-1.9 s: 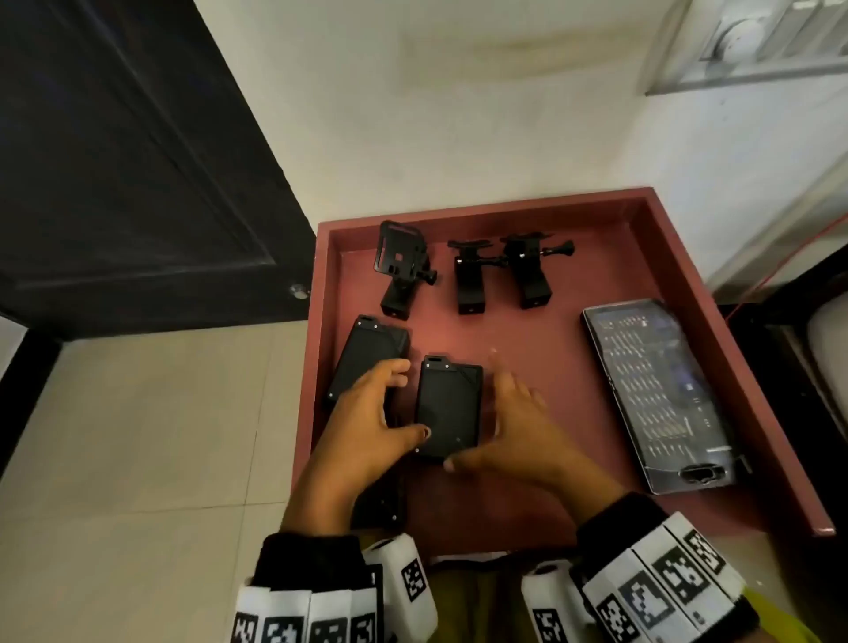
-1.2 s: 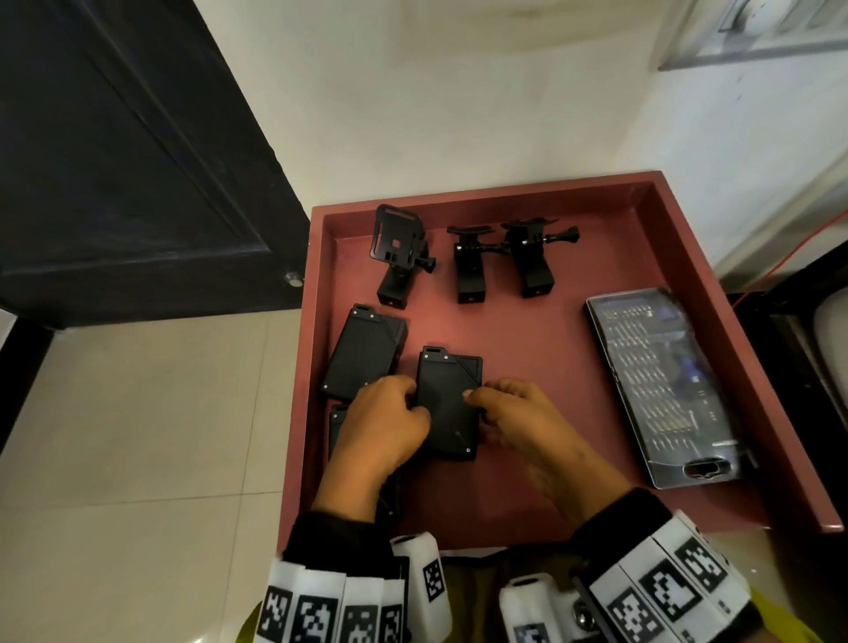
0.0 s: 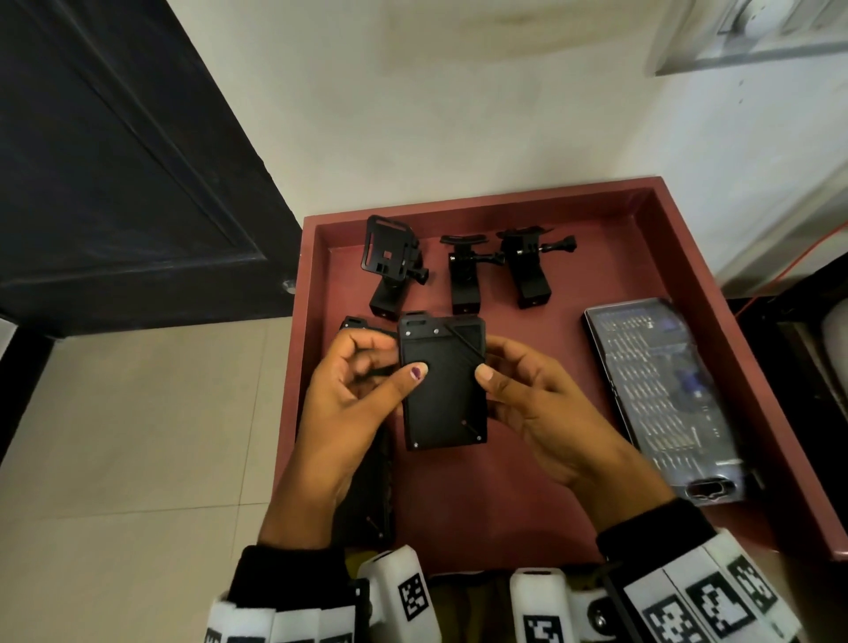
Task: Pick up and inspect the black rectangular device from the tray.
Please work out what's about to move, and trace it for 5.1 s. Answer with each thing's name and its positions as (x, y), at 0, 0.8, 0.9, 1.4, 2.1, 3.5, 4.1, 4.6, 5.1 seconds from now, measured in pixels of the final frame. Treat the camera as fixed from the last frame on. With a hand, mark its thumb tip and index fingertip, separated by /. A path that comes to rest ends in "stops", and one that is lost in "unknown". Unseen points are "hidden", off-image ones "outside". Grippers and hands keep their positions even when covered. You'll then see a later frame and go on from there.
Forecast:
black rectangular device: (444, 382) (435, 392) (436, 398) (435, 401) (472, 407) (502, 360) stops
black rectangular device: (370, 491) (370, 491) (370, 491) (370, 491) (370, 491) (394, 412) (399, 406) (394, 419) (400, 443)
left hand: (420, 377)/(401, 344) (401, 350)/(408, 337) (398, 349)/(410, 346) (402, 350)/(416, 357) (360, 392)/(332, 360) (421, 367)/(333, 320) (354, 343)/(371, 345) (355, 361)/(377, 383) (368, 377)/(387, 384)
right hand: (471, 371)/(455, 342) (464, 375)/(446, 354) (463, 377)/(445, 360) (456, 379)/(449, 364) (480, 399)/(484, 379) (413, 435)/(404, 389) (440, 464)/(404, 379) (415, 463)/(400, 405) (419, 442)/(409, 430)

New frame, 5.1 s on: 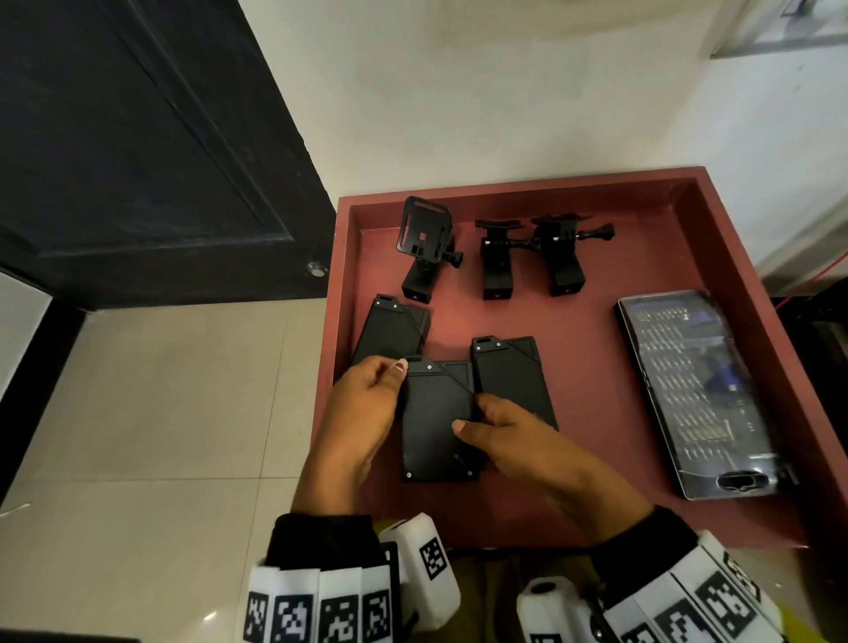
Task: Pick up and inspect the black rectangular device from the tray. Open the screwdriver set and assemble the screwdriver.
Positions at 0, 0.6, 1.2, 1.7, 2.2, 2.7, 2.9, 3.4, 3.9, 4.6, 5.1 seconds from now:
black rectangular device: (439, 419) (465, 426) stops
black rectangular device: (392, 334) (392, 334) (393, 336) (397, 341) (480, 312) (494, 307) (484, 320) (408, 329) (393, 333) (396, 341) (396, 341)
screwdriver set case with clear lid: (698, 394) (698, 394) (698, 394) (698, 394) (698, 394) (698, 394) (698, 394) (698, 394) (703, 389) (651, 389) (650, 392)
left hand: (402, 356)/(420, 364) (435, 391)/(452, 395) (407, 370)/(361, 334) (427, 383)/(364, 356) (486, 379)/(440, 308) (501, 383)/(451, 292) (491, 400)/(453, 303) (435, 377)/(376, 324) (419, 377)/(364, 350) (613, 389)/(583, 336) (666, 437)/(612, 366)
right hand: (452, 421)/(442, 408) (476, 425)/(476, 404) (495, 385)/(499, 372) (490, 370)/(483, 357) (456, 361)/(460, 317) (475, 396)/(473, 320) (460, 398)/(465, 325) (536, 339)/(533, 315) (660, 364)/(702, 342) (659, 391)/(685, 349) (668, 390)/(666, 374)

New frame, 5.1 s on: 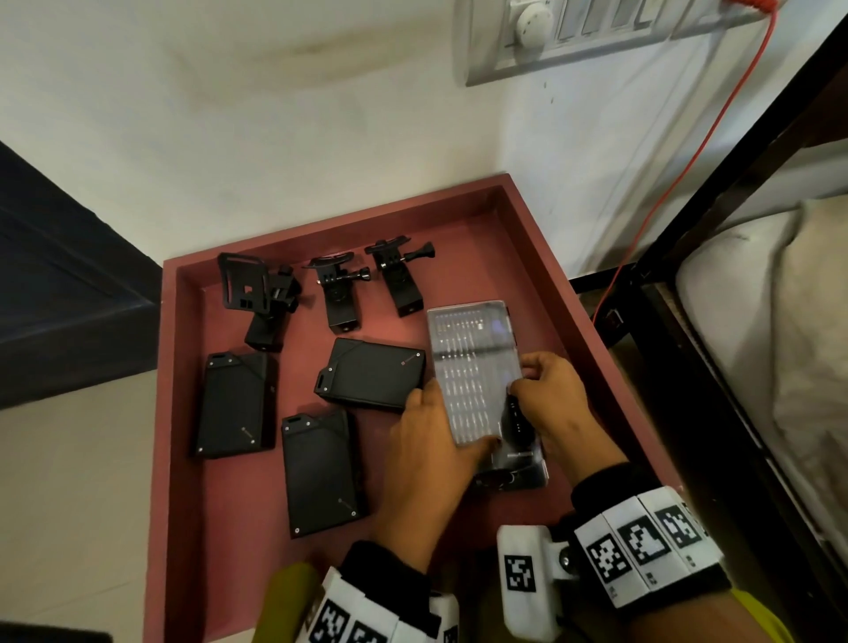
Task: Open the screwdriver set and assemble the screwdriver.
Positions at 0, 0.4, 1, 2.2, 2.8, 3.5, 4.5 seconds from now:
screwdriver set case with clear lid: (486, 394) (479, 399) (496, 399) (473, 394) (504, 391) (505, 390) (491, 389)
left hand: (502, 434)/(453, 376) (460, 431)/(471, 390) (460, 430)/(463, 382) (455, 389)/(458, 385) (476, 395)/(462, 385) (474, 415)/(463, 382) (447, 401)/(434, 373)
right hand: (511, 384)/(509, 368) (442, 408)/(517, 337) (438, 402)/(506, 329) (449, 396)/(462, 365) (507, 395)/(520, 351) (478, 409)/(529, 368) (436, 395)/(523, 361)

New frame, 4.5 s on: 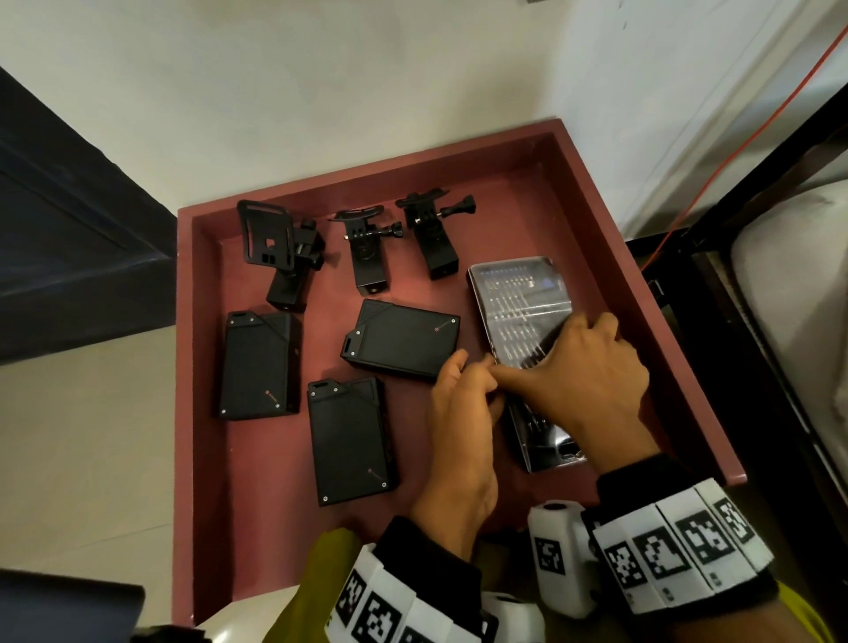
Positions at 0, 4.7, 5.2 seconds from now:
screwdriver set case with clear lid: (538, 362) (365, 367) (431, 352)
right hand: (474, 366)/(567, 332) (313, 292)/(291, 222) (553, 270)/(560, 234)

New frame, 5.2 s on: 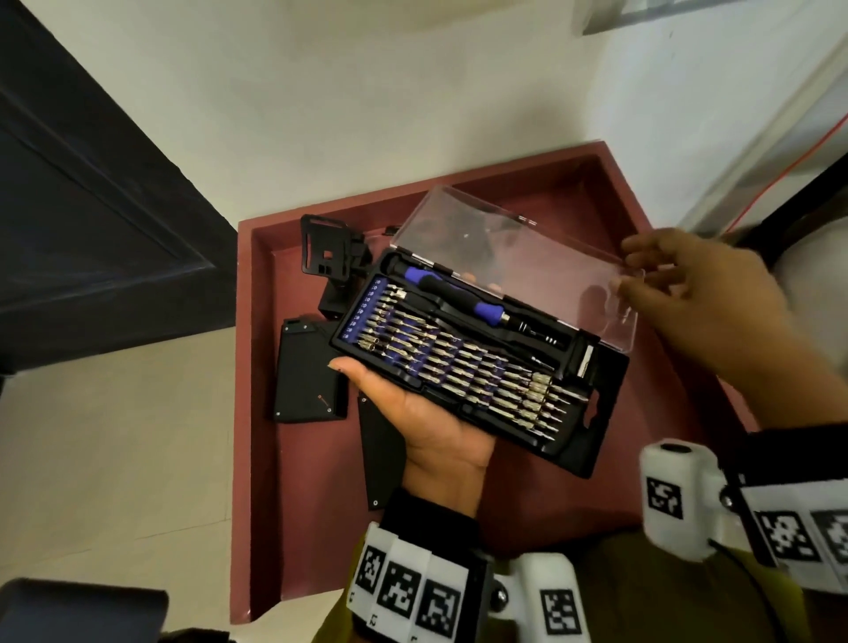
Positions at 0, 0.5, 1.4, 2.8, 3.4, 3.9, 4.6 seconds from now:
screwdriver set case with clear lid: (480, 362) (536, 369) (583, 378) (561, 375) stops
blue and black screwdriver handle: hidden (560, 317) (602, 342) (584, 333) stops
right hand: (606, 286)/(612, 251) (658, 375)/(686, 315) (745, 368)/(746, 353) (578, 347)/(598, 342) (588, 351)/(601, 333) (575, 352)/(603, 349) (600, 328)/(611, 325)

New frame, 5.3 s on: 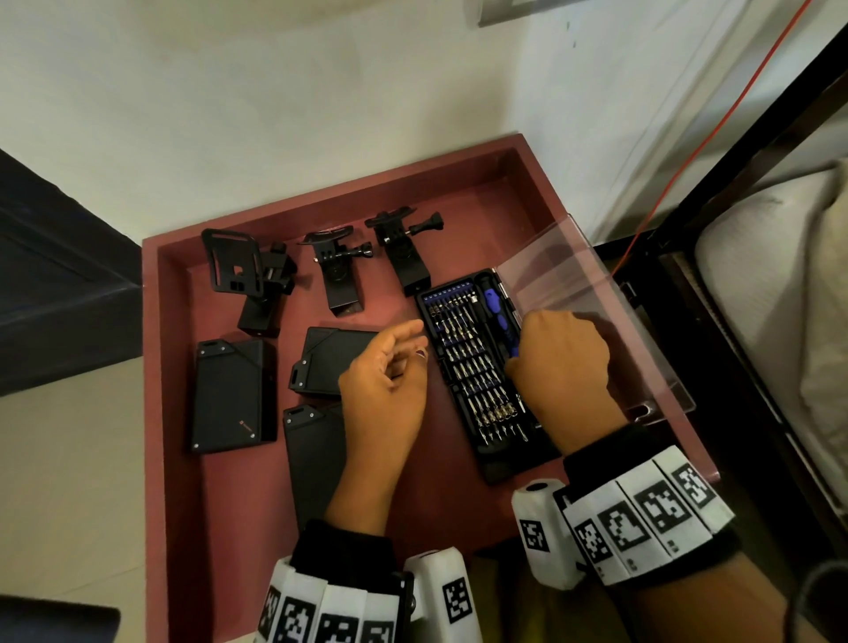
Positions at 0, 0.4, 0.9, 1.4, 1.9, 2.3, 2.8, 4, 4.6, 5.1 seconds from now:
screwdriver set case with clear lid: (493, 374) (473, 380) (468, 382) stops
blue and black screwdriver handle: (506, 334) (487, 334) (484, 337) (482, 336) (482, 337) (482, 340) (486, 339) (543, 337) (514, 345) (514, 349)
left hand: (416, 351)/(427, 321) (415, 362)/(423, 331) (397, 362)/(399, 335) (399, 363)/(405, 332) (430, 360)/(437, 328) (486, 375)/(488, 349) (493, 379)/(511, 360) (380, 351)/(401, 319) (412, 374)/(429, 372) (447, 458)/(437, 455)
right hand: (516, 350)/(527, 339) (493, 352)/(506, 347) (477, 358)/(511, 364) (466, 360)/(506, 346) (475, 362)/(498, 325) (493, 364)/(498, 361) (485, 370)/(502, 363) (544, 361)/(557, 364) (499, 386)/(518, 373) (474, 462)/(498, 426)

